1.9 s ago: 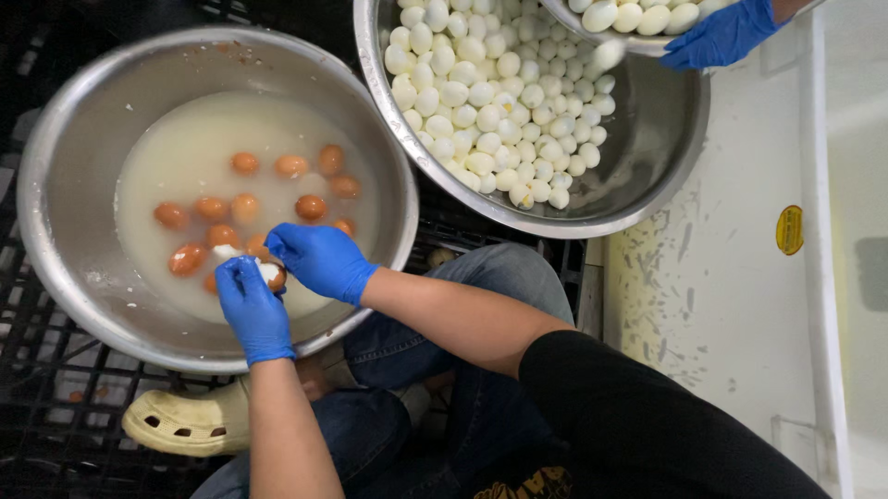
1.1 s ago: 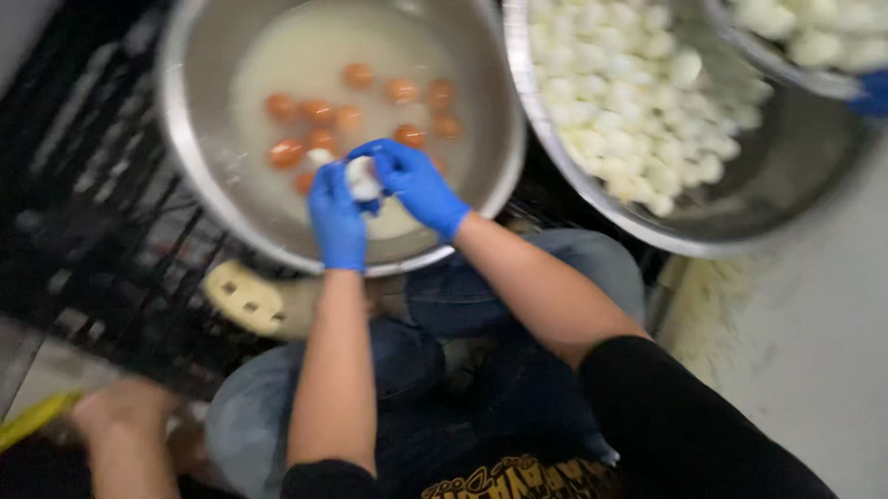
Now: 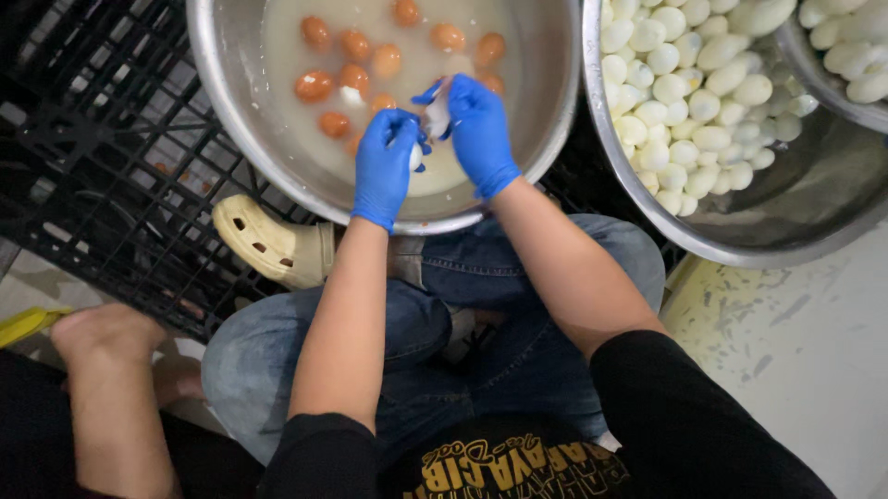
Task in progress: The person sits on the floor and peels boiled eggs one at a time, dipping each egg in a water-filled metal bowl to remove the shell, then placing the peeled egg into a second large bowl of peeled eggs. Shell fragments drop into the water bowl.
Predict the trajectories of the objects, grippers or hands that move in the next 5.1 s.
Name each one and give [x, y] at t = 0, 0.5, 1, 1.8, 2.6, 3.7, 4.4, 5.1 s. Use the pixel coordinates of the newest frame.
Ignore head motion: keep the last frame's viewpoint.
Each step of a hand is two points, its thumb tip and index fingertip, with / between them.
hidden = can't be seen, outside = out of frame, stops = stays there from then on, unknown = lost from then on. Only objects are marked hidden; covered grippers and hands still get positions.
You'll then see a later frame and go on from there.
boiled egg, mostly peeled white: [436, 116] [381, 133] [368, 137] [409, 131] [539, 55] hidden hidden hidden
left hand: [416, 126]/[415, 126] [377, 110]/[383, 114] [340, 107]/[370, 106] [379, 115]/[378, 117] [403, 134]/[378, 110] [341, 99]/[339, 86] [435, 130]/[423, 104] [431, 127]/[416, 136]
right hand: [452, 82]/[434, 95] [418, 161]/[428, 149] [412, 144]/[396, 154] [418, 102]/[397, 112] [586, 41]/[536, 19] [394, 214]/[412, 195] [427, 103]/[425, 118] [432, 102]/[424, 88]

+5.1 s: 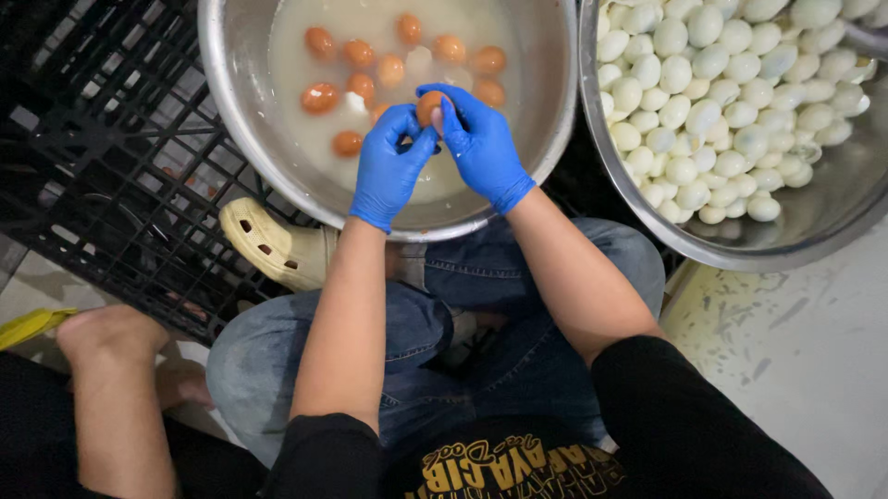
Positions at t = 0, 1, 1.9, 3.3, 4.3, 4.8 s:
brown-shelled boiled egg: [433, 109] [429, 119] [430, 117] [432, 128] [443, 127] [430, 115]
left hand: [434, 133]/[419, 141] [435, 130]/[416, 105] [423, 123]/[417, 98] [425, 120]/[435, 104] [422, 118]/[431, 113] [427, 117]/[416, 99]
right hand: [435, 108]/[427, 95] [446, 106]/[436, 101] [458, 96]/[441, 95] [448, 103]/[435, 93] [465, 92]/[451, 93] [450, 104]/[455, 95]

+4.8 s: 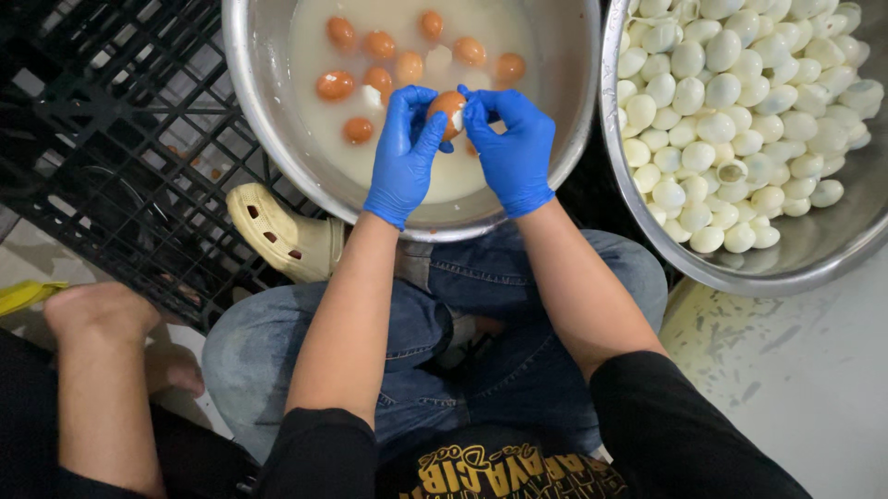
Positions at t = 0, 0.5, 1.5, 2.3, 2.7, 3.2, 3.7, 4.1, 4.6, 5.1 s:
brown-shelled boiled egg: [445, 115] [449, 119] [438, 141] [437, 132] [430, 146] [432, 138] [430, 142] [443, 119] [435, 121] [431, 110]
left hand: [442, 117]/[433, 98] [429, 115]/[439, 105] [419, 109]/[443, 119] [427, 115]/[428, 112] [419, 115]/[434, 127] [413, 106]/[432, 119] [414, 102]/[438, 124] [451, 131]/[440, 109] [435, 131]/[440, 90] [444, 133]/[425, 86]
right hand: [467, 105]/[473, 97] [500, 91]/[496, 74] [455, 132]/[441, 105] [453, 110]/[436, 102] [447, 125]/[438, 127] [473, 122]/[445, 104] [448, 130]/[440, 117] [464, 108]/[468, 107] [496, 100]/[491, 66] [458, 116]/[461, 109]

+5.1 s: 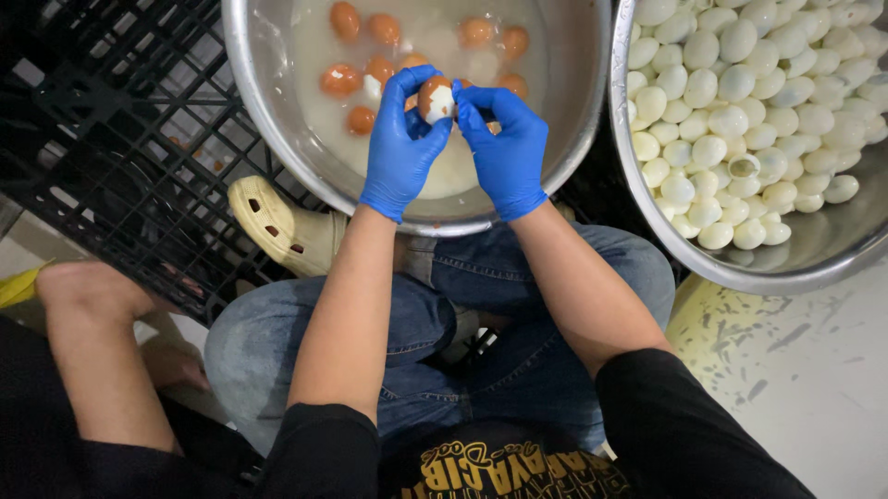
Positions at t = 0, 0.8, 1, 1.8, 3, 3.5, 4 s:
brown-shelled boiled egg: [436, 101] [442, 105] [440, 103] [451, 116] [441, 115] [439, 114] [431, 124]
left hand: [449, 125]/[429, 76] [445, 123]/[434, 79] [446, 122]/[430, 76] [447, 136]/[447, 91] [445, 115]/[434, 88] [429, 110]/[430, 83] [416, 100]/[427, 98]
right hand: [463, 107]/[467, 101] [496, 82]/[494, 69] [469, 105]/[467, 91] [502, 77]/[499, 77] [464, 100]/[461, 97] [469, 98]/[459, 88] [440, 121]/[440, 98]

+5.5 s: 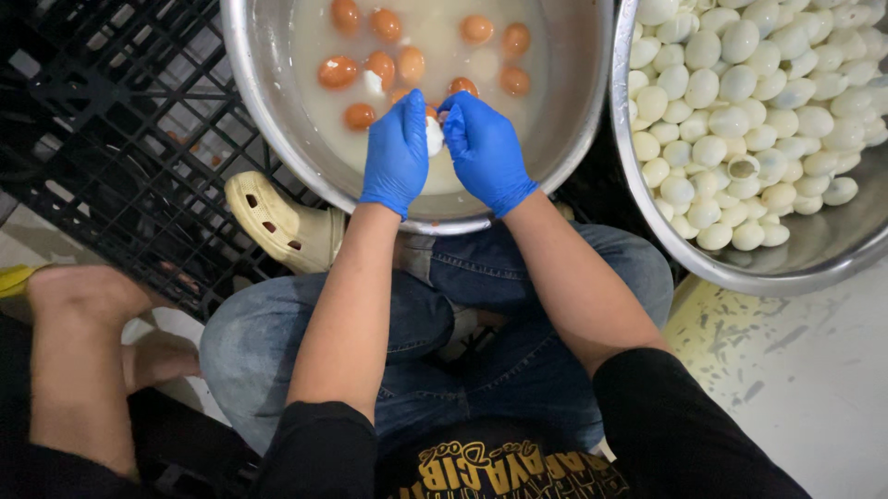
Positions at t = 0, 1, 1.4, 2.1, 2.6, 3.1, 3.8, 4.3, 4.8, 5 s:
brown-shelled boiled egg: [430, 133] [417, 125] [349, 108] [313, 117] [351, 130] [379, 142] [401, 122] stops
left hand: [418, 98]/[428, 114] [396, 97]/[409, 109] [330, 73]/[342, 79] [298, 37]/[312, 52] [329, 99]/[341, 107] [363, 113]/[376, 113] [388, 103]/[390, 106] [383, 112]/[390, 104] [374, 107]/[382, 115] [379, 106]/[384, 103]
right hand: [446, 113]/[444, 112] [433, 125]/[439, 123] [365, 129]/[368, 128] [335, 124]/[329, 112] [360, 130]/[357, 120] [398, 128]/[393, 120] [441, 154]/[445, 165] [462, 96]/[446, 93] [447, 126]/[423, 122] [450, 99]/[440, 90]

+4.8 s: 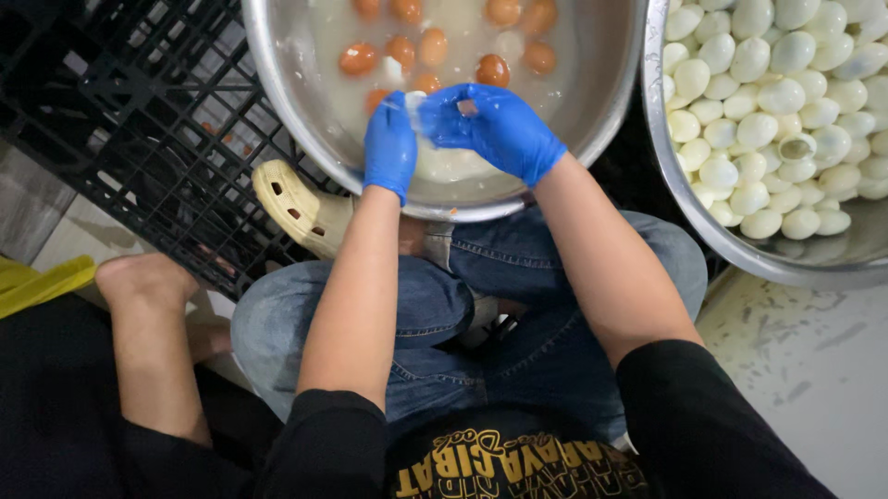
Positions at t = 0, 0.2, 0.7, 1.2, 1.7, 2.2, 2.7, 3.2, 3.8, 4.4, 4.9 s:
brown-shelled boiled egg: [415, 111] [419, 109] [422, 109] [414, 112] [418, 115] [421, 107] [415, 105] [416, 109] [421, 115] [426, 111] [434, 115]
left hand: [397, 93]/[406, 100] [402, 91]/[407, 88] [409, 97]/[420, 99] [404, 99]/[406, 92] [410, 99]/[410, 96] [409, 97]/[412, 88] [410, 95]/[406, 90] [419, 97]/[408, 90] [413, 98]/[415, 100] [414, 96]/[420, 92] [434, 101]/[433, 100]
right hand: [469, 110]/[445, 106] [471, 82]/[462, 72] [436, 100]/[440, 94] [424, 104]/[422, 87] [430, 105]/[420, 87] [439, 96]/[436, 67] [433, 103]/[424, 82] [434, 114]/[423, 81] [435, 108]/[425, 96] [439, 99]/[432, 85] [450, 110]/[443, 96]

